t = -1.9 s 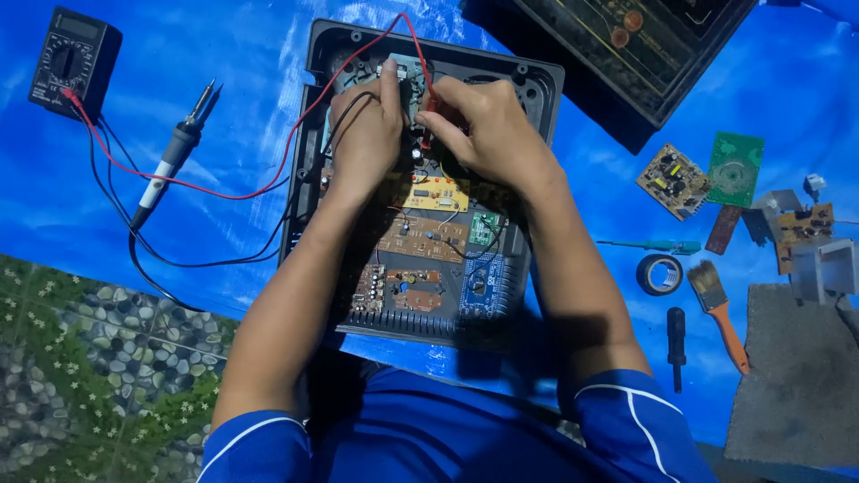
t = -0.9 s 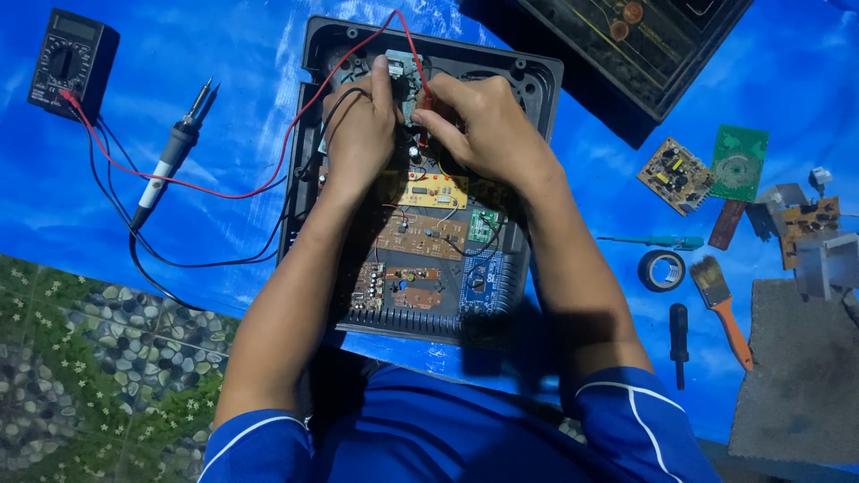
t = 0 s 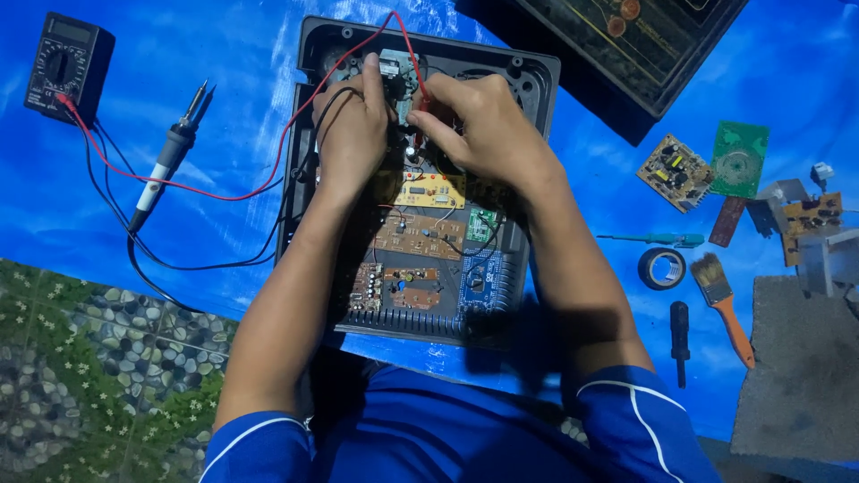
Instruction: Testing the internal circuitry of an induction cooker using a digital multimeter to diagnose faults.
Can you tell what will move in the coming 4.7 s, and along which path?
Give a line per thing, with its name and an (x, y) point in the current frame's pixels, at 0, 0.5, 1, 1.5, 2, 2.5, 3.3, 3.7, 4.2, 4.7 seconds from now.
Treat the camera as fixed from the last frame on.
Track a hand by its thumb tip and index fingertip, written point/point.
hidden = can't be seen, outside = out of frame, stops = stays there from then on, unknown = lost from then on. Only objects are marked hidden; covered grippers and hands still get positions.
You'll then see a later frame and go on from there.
left hand: (371, 62)/(385, 116) (371, 63)/(386, 119) (369, 61)/(385, 119) (369, 62)/(386, 121) (378, 68)/(395, 121) (387, 89)/(398, 134) (402, 102)/(408, 129) (404, 102)/(411, 131) (413, 105)/(420, 118) (412, 94)/(421, 134)

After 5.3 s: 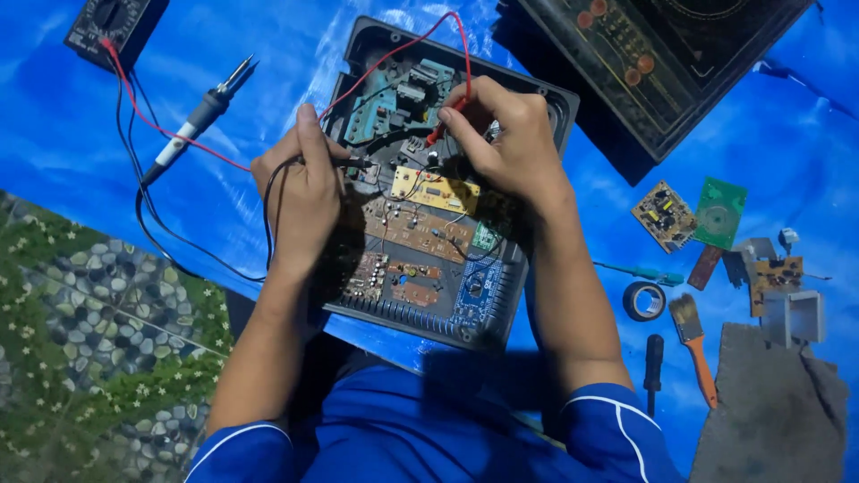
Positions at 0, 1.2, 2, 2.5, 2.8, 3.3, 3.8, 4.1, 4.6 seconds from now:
red multimeter probe: (450, 115) (415, 138) (411, 119) (399, 115) (402, 116) (398, 124) (399, 128) stops
black multimeter probe: (346, 162) (340, 164) (339, 151) (310, 155) (314, 152) (319, 147) (335, 144) stops
left hand: (310, 114)/(345, 160) (307, 122)/(350, 165) (308, 109)/(353, 152) (303, 107)/(345, 154) (331, 111)/(339, 173) (337, 107)/(336, 152) (343, 115)/(343, 149) (347, 122)/(346, 144) (346, 125)/(346, 145)
right hand: (447, 113)/(447, 110) (422, 142)/(414, 127) (417, 128)/(408, 105) (396, 116)/(392, 107) (398, 123)/(392, 114) (395, 132)/(392, 118) (395, 134)/(390, 123) (392, 142)/(389, 128) (395, 144)/(392, 130)

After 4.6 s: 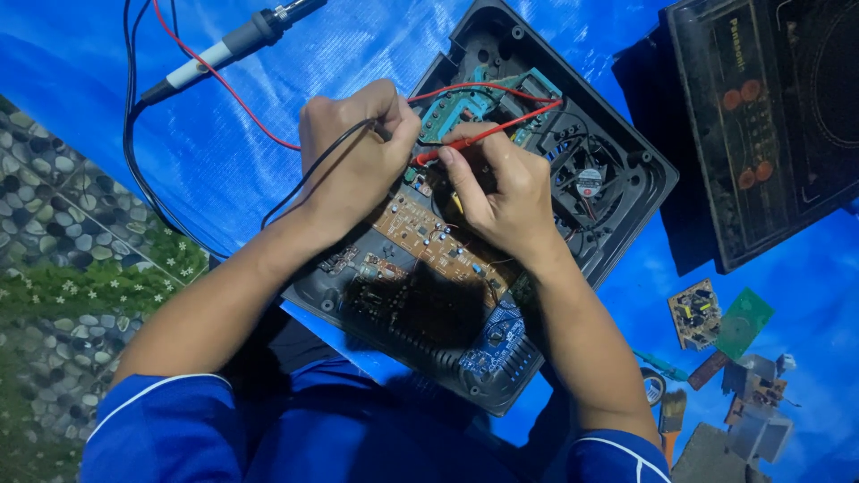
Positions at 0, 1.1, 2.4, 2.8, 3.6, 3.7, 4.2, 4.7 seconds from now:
black multimeter probe: (381, 130) (388, 136) (385, 138) (379, 161) (377, 157) (377, 157) (376, 176) (377, 170)
left hand: (403, 110)/(395, 132) (403, 118)/(399, 135) (405, 119)/(397, 136) (391, 122)/(377, 174) (399, 115)/(378, 170) (397, 115)/(376, 169) (399, 130)/(374, 191) (395, 125)/(376, 182)
right hand: (449, 153)/(453, 137) (445, 157)/(453, 154) (442, 158)/(446, 147) (449, 157)/(447, 147) (443, 169)/(441, 162) stops

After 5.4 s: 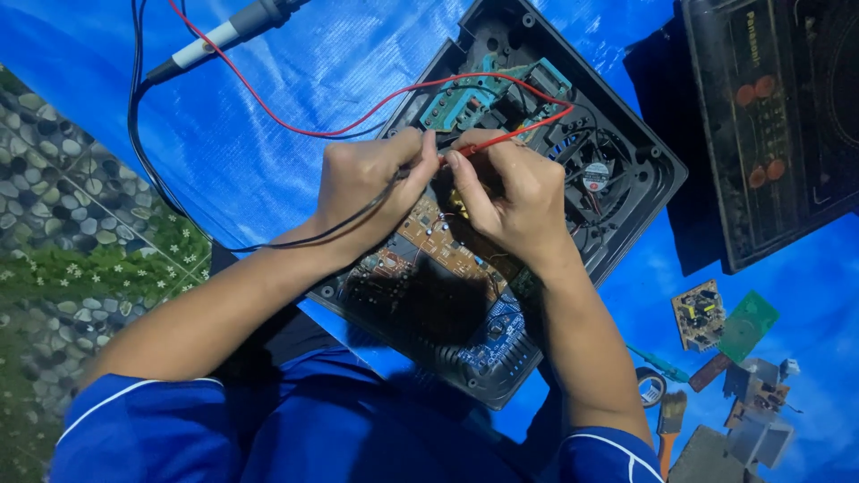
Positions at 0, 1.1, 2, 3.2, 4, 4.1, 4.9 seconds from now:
black multimeter probe: (400, 174) (397, 167) (398, 166) (406, 160) (396, 153) stops
left hand: (430, 127)/(401, 187) (426, 118)/(396, 179) (425, 120)/(400, 176) (422, 126)/(407, 159) (418, 121)/(398, 163) stops

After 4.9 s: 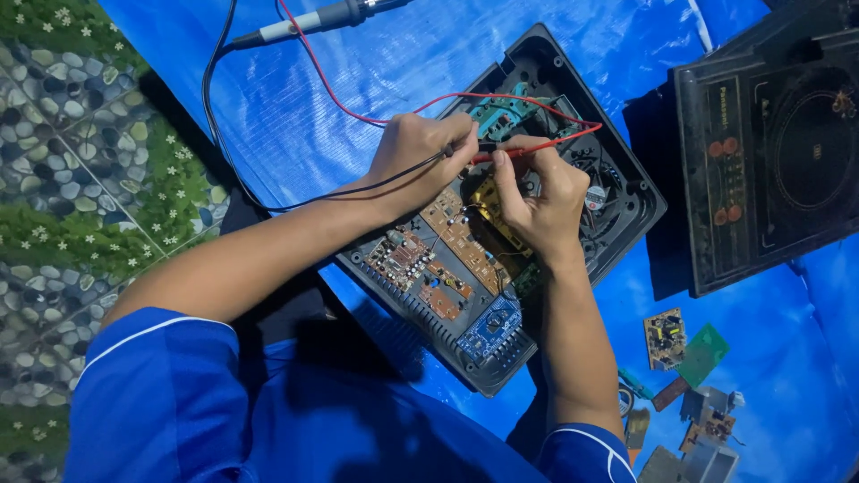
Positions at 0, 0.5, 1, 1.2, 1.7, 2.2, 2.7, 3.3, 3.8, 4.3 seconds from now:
left hand: (472, 124)/(447, 154) (472, 125)/(448, 155) (474, 119)/(451, 154) (474, 120)/(448, 153) (473, 124)/(448, 155) (473, 122)/(448, 155) (475, 121)/(451, 158) (488, 138)/(462, 166) (482, 132)/(455, 164) (479, 132)/(455, 161)

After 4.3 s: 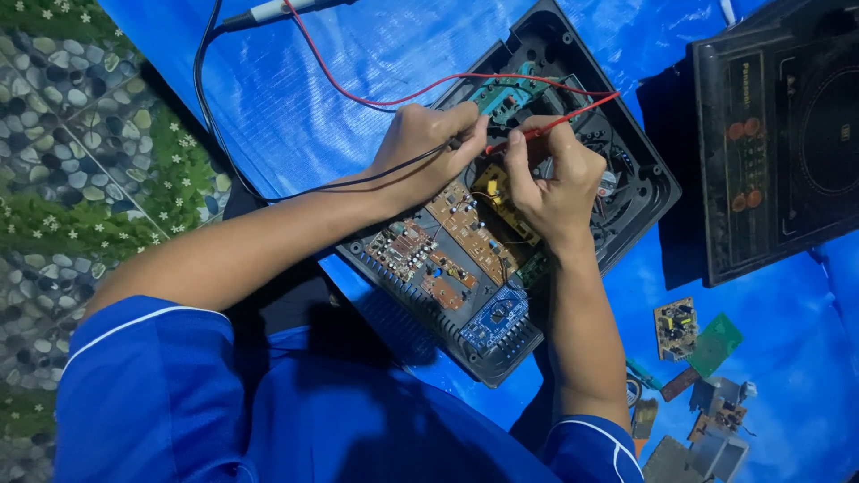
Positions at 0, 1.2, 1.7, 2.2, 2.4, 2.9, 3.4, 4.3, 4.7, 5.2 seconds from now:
red multimeter probe: (529, 134) (530, 133) (536, 132) (558, 132) (569, 145) (595, 172) (572, 173) (563, 154) (548, 159) (541, 162)
black multimeter probe: (454, 142) (454, 140) (451, 139) (394, 146) (427, 147) (467, 152) (470, 153) stops
left hand: (483, 119)/(458, 149) (485, 116)/(457, 148) (481, 124)/(466, 144) (438, 112)/(411, 155) (475, 117)/(449, 159) (508, 126)/(475, 164) (508, 134)/(480, 164) (509, 142)/(480, 169) stops
right hand: (520, 130)/(518, 131) (522, 128)/(519, 126) (522, 129)/(529, 126) (569, 125)/(565, 122) (584, 137)/(578, 134) (607, 163)/(606, 160) (581, 168)/(581, 162) (578, 146)/(576, 144) (554, 151)/(553, 147) (547, 155)/(545, 152)

